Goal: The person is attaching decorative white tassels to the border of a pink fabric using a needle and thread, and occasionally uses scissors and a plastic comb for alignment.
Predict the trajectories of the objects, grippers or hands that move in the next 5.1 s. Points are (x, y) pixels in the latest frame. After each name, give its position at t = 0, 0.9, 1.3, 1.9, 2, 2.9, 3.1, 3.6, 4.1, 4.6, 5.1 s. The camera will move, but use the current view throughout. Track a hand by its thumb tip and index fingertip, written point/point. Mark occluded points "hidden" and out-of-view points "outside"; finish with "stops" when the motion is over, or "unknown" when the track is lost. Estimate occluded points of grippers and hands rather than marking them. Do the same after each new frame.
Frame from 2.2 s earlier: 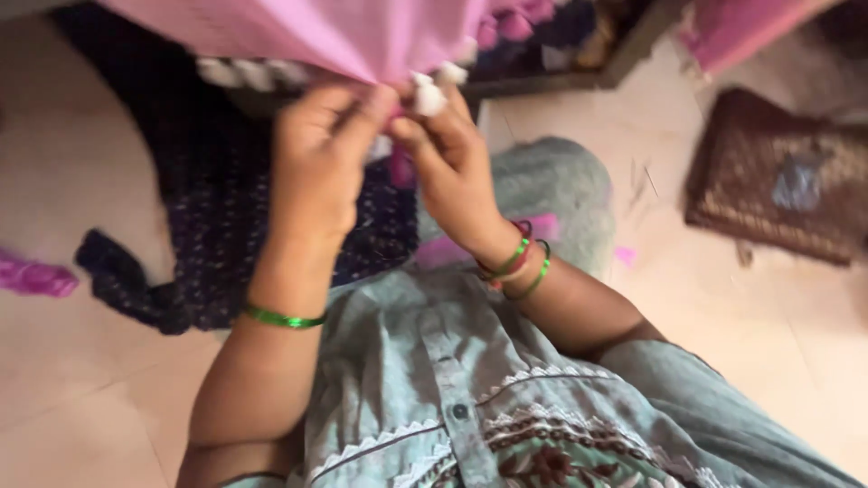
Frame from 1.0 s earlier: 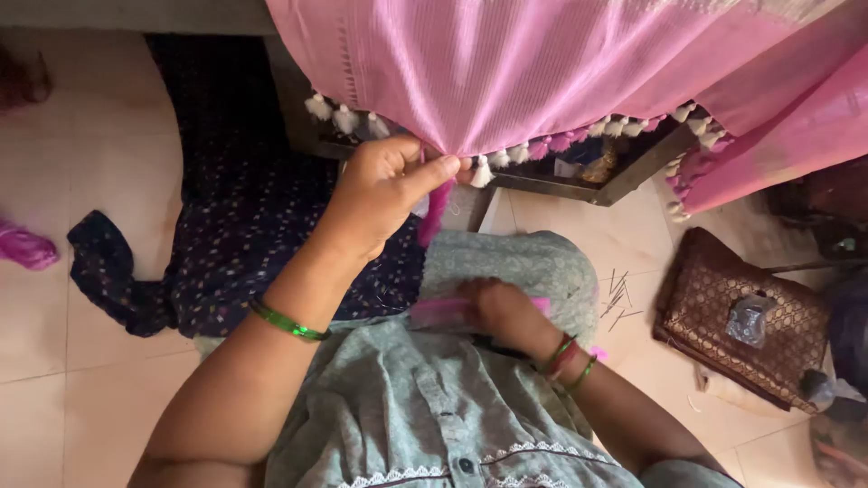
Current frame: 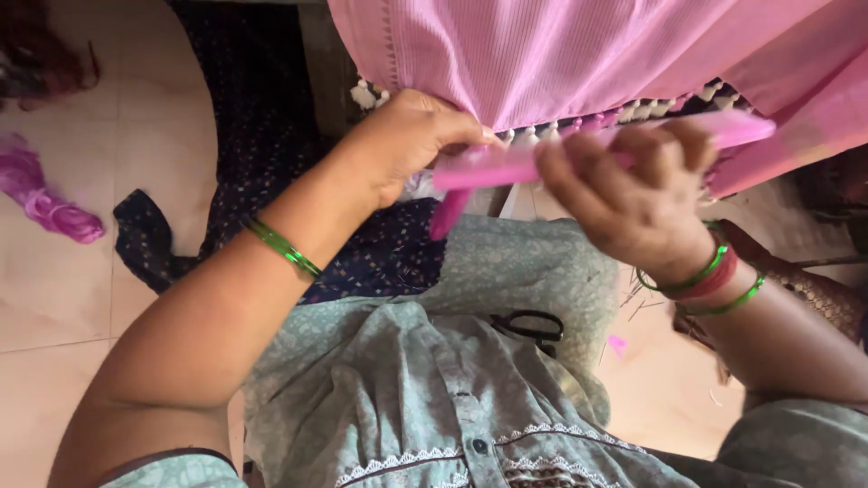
pink plastic comb: (597, 152) (619, 183) (595, 164) (597, 145) (569, 174) (424, 287) stops
pink fabric with tasseled border: (529, 54) (534, 50) (523, 49) (525, 46) (525, 52) (538, 42) (529, 46) (514, 45) (516, 48) (515, 47) (522, 41)
magenta thread tassel: (450, 206) (475, 193) (472, 183) (455, 213) (473, 180) (469, 215) (464, 223) (494, 211) (495, 197) (472, 206) (471, 184)
left hand: (483, 134)/(491, 149) (497, 139)/(500, 157) (494, 139)/(497, 156) (494, 141)/(498, 158) (495, 143)/(501, 158) (471, 181)/(463, 167) (491, 157)/(497, 153) (470, 139)/(490, 134) (468, 160)/(486, 155) (478, 160)/(486, 159) (463, 181)/(473, 177)
right hand: (554, 170)/(548, 143) (545, 192)/(548, 196) (544, 190)/(545, 184) (553, 169)/(551, 174) (546, 174)/(542, 172) (499, 157)/(479, 168) (500, 182)/(477, 187) (520, 206)/(482, 222) (520, 215)/(503, 235) (466, 241)/(449, 258) (479, 145)/(463, 154)

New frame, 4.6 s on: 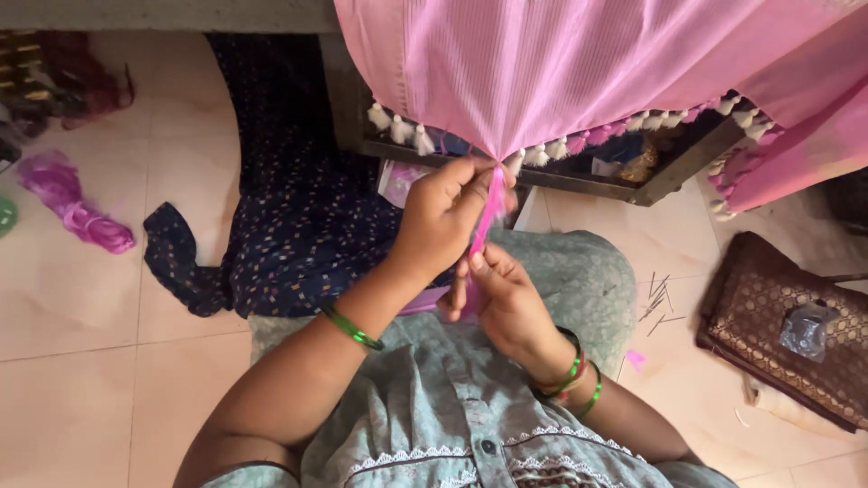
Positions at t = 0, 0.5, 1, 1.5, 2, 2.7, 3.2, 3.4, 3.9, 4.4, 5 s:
pink plastic comb: (426, 301) (426, 301) (426, 301) (426, 301) (426, 301) (426, 301) (412, 295) (484, 280) (696, 214) (681, 181) (579, 214)
pink fabric with tasseled border: (529, 65) (537, 58) (533, 56) (542, 58) (543, 57) (537, 64) (534, 57) (532, 62) (550, 65) (533, 58) (530, 57)
magenta thread tassel: (487, 220) (486, 197) (496, 210) (494, 209) (494, 195) (488, 202) (476, 204) (474, 201) (483, 207) (470, 201) (472, 196)
left hand: (493, 175)/(500, 173) (478, 194)/(488, 190) (496, 172)/(507, 175) (500, 168)/(497, 158) (502, 184)/(490, 174) (500, 149)/(514, 156) (496, 147)/(507, 150) (490, 149)/(499, 161) (502, 164)/(507, 174) (483, 149)/(497, 157) (488, 148)/(496, 166)
right hand: (481, 254)/(464, 270) (494, 160)/(478, 169) (497, 188)/(519, 175) (518, 172)/(500, 167) (525, 146)/(504, 151) (457, 310)/(446, 299) (436, 311)/(418, 290) (478, 298)/(470, 282) (621, 185)/(642, 190) (622, 189)/(632, 185) (538, 226)/(524, 212)

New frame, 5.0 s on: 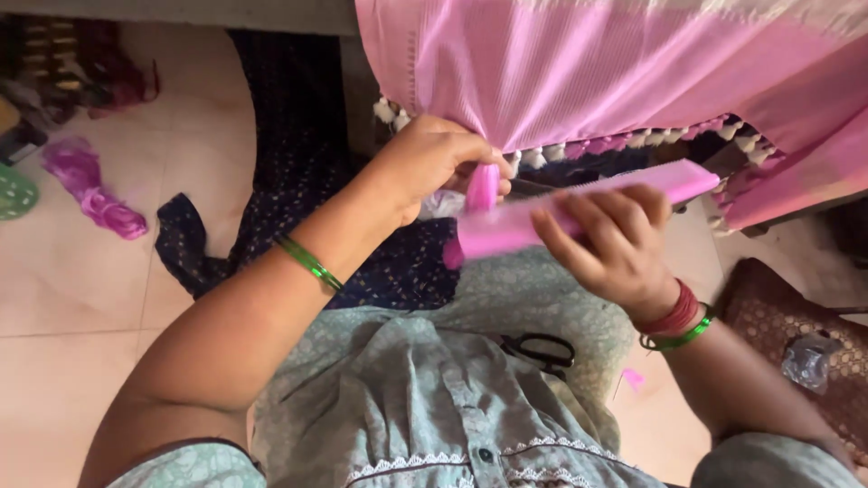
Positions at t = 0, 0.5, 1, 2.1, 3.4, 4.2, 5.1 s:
pink plastic comb: (586, 209) (443, 309) stops
pink fabric with tasseled border: (542, 65) (542, 64) (556, 61) (546, 71) (559, 67) (560, 63) (567, 60)
magenta thread tassel: (480, 197) (499, 170) (497, 232) (517, 212) (500, 216) stops
left hand: (498, 150)/(504, 168) (504, 182)/(500, 179) (513, 160)/(513, 162) (484, 185)/(502, 178) (509, 171)/(511, 170) (518, 168)/(517, 162) (523, 167)/(525, 160)
right hand: (543, 228)/(530, 213) (519, 209)/(521, 203) (525, 177)/(499, 180) (537, 222)/(523, 238) (516, 184)/(507, 189) (524, 177)/(507, 174) (532, 179)/(512, 178)

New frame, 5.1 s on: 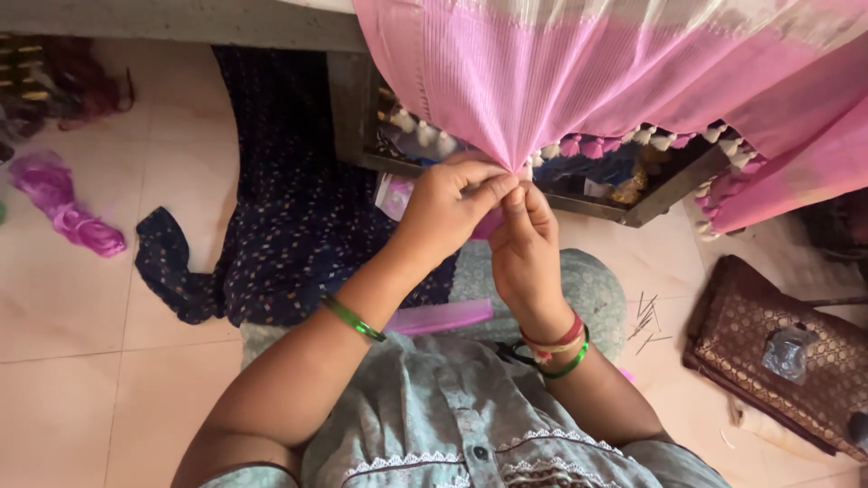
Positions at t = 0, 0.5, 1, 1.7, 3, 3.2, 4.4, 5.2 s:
magenta thread tassel: (488, 224) (503, 246) (501, 230) (498, 207) (479, 239) (481, 235) (472, 236) hidden
thin sewing thread: hidden hidden hidden hidden (484, 239) (477, 231) (516, 180) (466, 166)
left hand: (508, 180)/(510, 173) (509, 189)/(518, 193) (508, 195)/(504, 191) (491, 182)/(506, 190) (497, 181)/(510, 194) (502, 181)/(514, 193) (501, 199)/(504, 195) (470, 186)/(468, 176)
right hand: (517, 191)/(498, 190) (553, 194)/(548, 200) outside (535, 261)/(530, 263) (494, 257)/(495, 230) (502, 267)/(507, 229) (555, 146)/(552, 141) (458, 137)/(459, 124)

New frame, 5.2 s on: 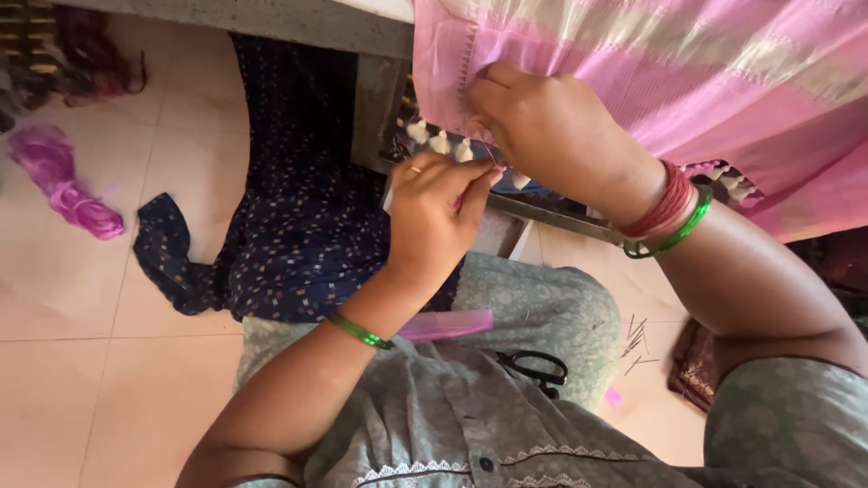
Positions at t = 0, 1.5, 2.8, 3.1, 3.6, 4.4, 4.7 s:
pink fabric with tasseled border: (604, 70) (592, 61) (572, 61) (562, 61) (562, 67) (569, 66) (559, 64)
magenta thread tassel: hidden (444, 189) hidden (464, 166) (493, 178) (481, 196) (501, 157)
thin sewing thread: (491, 155) (482, 157) (458, 131) (498, 161) stops
left hand: (493, 175)/(492, 165) (480, 170)/(479, 165) (476, 167)/(488, 149) (492, 169)/(488, 162) (504, 182)/(486, 177) (491, 169)/(480, 162) (499, 168)/(489, 165)
right hand: (485, 123)/(488, 110) (482, 145)/(478, 135) (493, 132)/(487, 126) (512, 157)/(517, 153) (513, 166)/(507, 164) (517, 166)/(514, 163) (510, 160)/(509, 159)

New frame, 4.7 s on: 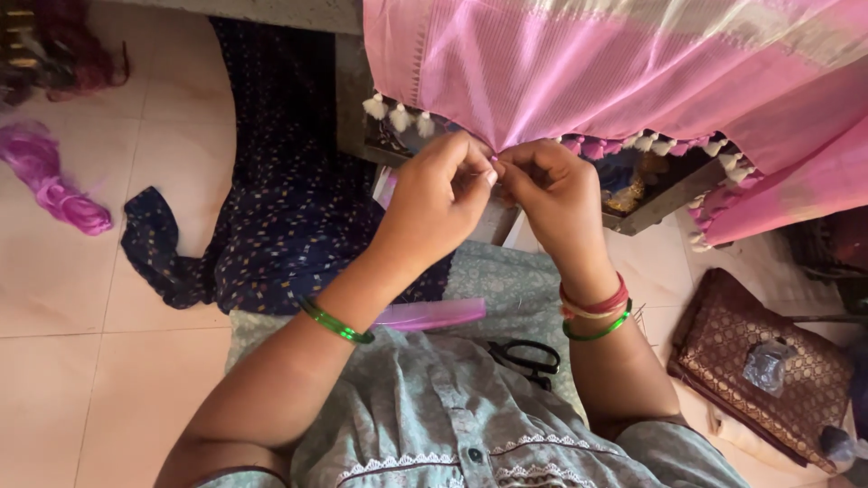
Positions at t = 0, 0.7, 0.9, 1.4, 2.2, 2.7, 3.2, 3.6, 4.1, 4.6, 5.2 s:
pink fabric with tasseled border: (545, 68) (544, 72) (544, 70) (549, 72) (545, 78) (559, 79) (554, 74) (546, 73) (551, 74) stops
magenta thread tassel: (491, 163) (461, 195) (463, 197) (470, 200) (481, 206) (496, 199) (480, 202) (469, 210) (480, 193) (484, 221) hidden
thin sewing thread: (494, 169) (508, 191) (509, 190) (511, 189) (514, 188) (519, 173) (497, 175) (503, 172) (520, 182) (497, 162) (508, 182)
left hand: (489, 174)/(478, 171) (498, 189)/(499, 179) (501, 188)/(497, 182) (488, 173)/(484, 162) (508, 208)/(505, 198) (493, 174)/(522, 138) (482, 173)/(473, 171) (483, 167)/(472, 172) (513, 192)/(513, 179) (482, 177)/(486, 178) (505, 190)/(498, 184)
right hand: (501, 165)/(500, 163) (524, 192)/(521, 185) (521, 178)/(514, 166) (512, 176)/(505, 158) (530, 154)/(540, 150) (521, 184)/(520, 180) (526, 188)/(511, 178) (537, 189)/(518, 172) (541, 185)/(537, 176) (512, 183)/(505, 162) (529, 195)/(524, 175)

